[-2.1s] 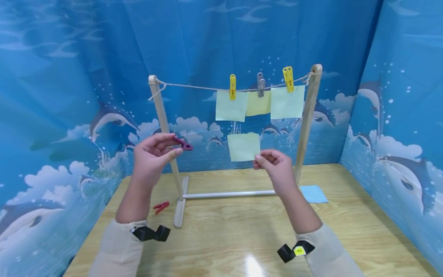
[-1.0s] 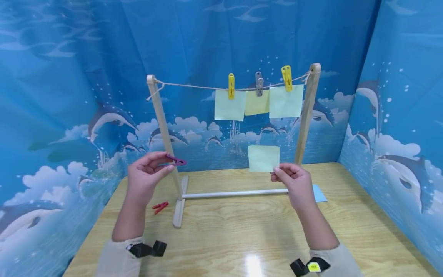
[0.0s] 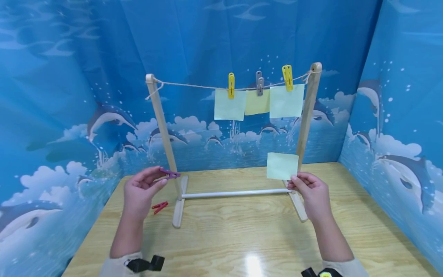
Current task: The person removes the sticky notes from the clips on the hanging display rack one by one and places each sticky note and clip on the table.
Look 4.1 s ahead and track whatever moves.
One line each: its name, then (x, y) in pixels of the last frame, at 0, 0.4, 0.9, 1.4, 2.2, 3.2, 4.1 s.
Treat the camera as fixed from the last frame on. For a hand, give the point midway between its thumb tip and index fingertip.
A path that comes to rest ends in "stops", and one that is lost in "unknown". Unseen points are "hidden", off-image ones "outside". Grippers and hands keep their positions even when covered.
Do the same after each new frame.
purple clothespin: (170, 174) (165, 177) (160, 184) (155, 189) (149, 192) (145, 196) (141, 205)
light green sticky note: (282, 166) (291, 168) (301, 171) (312, 172) (329, 176) (338, 180) (333, 184)
left hand: (162, 172) (157, 176) (152, 182) (148, 186) (143, 191) (139, 196) (135, 208)
right hand: (292, 176) (300, 178) (310, 182) (321, 184) (338, 188) (346, 190) (344, 190)

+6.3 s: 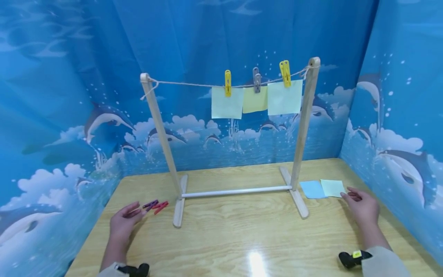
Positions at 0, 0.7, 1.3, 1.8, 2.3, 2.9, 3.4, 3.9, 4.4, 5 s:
left hand: (141, 208) (144, 200) (149, 194) (153, 191) (157, 187) (163, 183) (169, 179) (177, 178) (185, 175) (198, 165)
right hand: (346, 191) (337, 183) (328, 175) (319, 174) (311, 173) (305, 172) (297, 172) (289, 172) (282, 168) (274, 161)

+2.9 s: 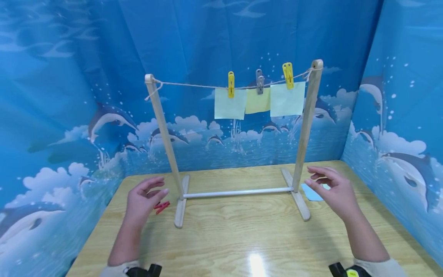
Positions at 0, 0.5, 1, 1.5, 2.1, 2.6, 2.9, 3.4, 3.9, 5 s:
left hand: (165, 183) (171, 179) (179, 178) (188, 175) (201, 165) (208, 153) (212, 145) (217, 126) (220, 109) (233, 81)
right hand: (307, 174) (299, 174) (291, 174) (284, 169) (276, 163) (270, 156) (267, 150) (257, 142) (250, 133) (241, 120)

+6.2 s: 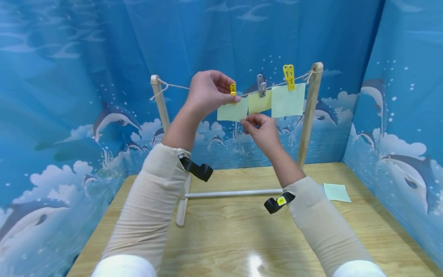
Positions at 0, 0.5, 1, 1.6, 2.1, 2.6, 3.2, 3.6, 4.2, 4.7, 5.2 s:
yellow clothespin: (233, 91) (228, 88) (220, 89) (211, 117) (201, 130) (194, 144) (182, 168) (173, 184) (161, 203) (152, 212) (141, 219)
light green sticky note: (233, 110) (232, 118) (237, 127) (250, 136) (260, 138) (269, 146) (283, 161) (296, 171) (312, 182) (318, 190) (329, 198)
left hand: (236, 91) (229, 84) (218, 84) (208, 114) (199, 127) (193, 141) (180, 165) (171, 181) (158, 201) (149, 212) (138, 220)
right hand: (241, 121) (242, 128) (246, 138) (260, 148) (268, 151) (277, 157) (293, 171) (307, 183) (322, 192) (331, 199) (340, 208)

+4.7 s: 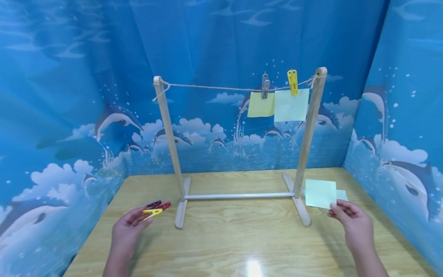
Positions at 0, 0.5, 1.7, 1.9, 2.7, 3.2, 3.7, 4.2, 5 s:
yellow clothespin: (153, 213) (142, 220) (148, 222) (149, 223) (151, 223) (151, 223) (151, 223) hidden hidden
light green sticky note: (320, 194) (327, 201) (327, 213) (326, 214) (323, 218) stops
left hand: (149, 213) (138, 221) (142, 226) (142, 227) (139, 223) (150, 204) (168, 189) (187, 166) (220, 138)
right hand: (332, 203) (341, 213) (344, 220) (342, 220) (342, 218) (332, 198) (321, 186) (307, 168) (288, 143)

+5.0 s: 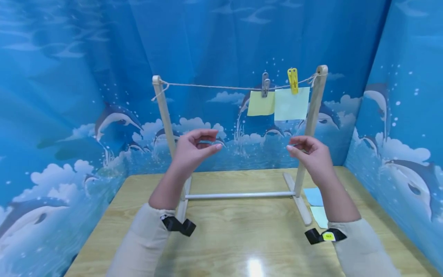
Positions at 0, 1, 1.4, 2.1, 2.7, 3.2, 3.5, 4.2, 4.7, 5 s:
gray clothespin: (265, 85) (265, 85) (265, 85) (266, 84) (266, 92) (258, 83) (251, 81) (237, 103) (221, 112) (216, 126)
yellow sticky note: (262, 103) (262, 103) (262, 103) (261, 108) (263, 109) (257, 119) (257, 124) (259, 134) (265, 140) (271, 143)
left hand: (220, 137) (247, 102) (259, 86) (267, 78) (272, 86) (257, 76) (248, 74) (238, 100) (218, 111) (212, 124)
right hand: (289, 142) (277, 122) (275, 114) (275, 113) (277, 114) (268, 128) (267, 132) (271, 143) (277, 150) (284, 153)

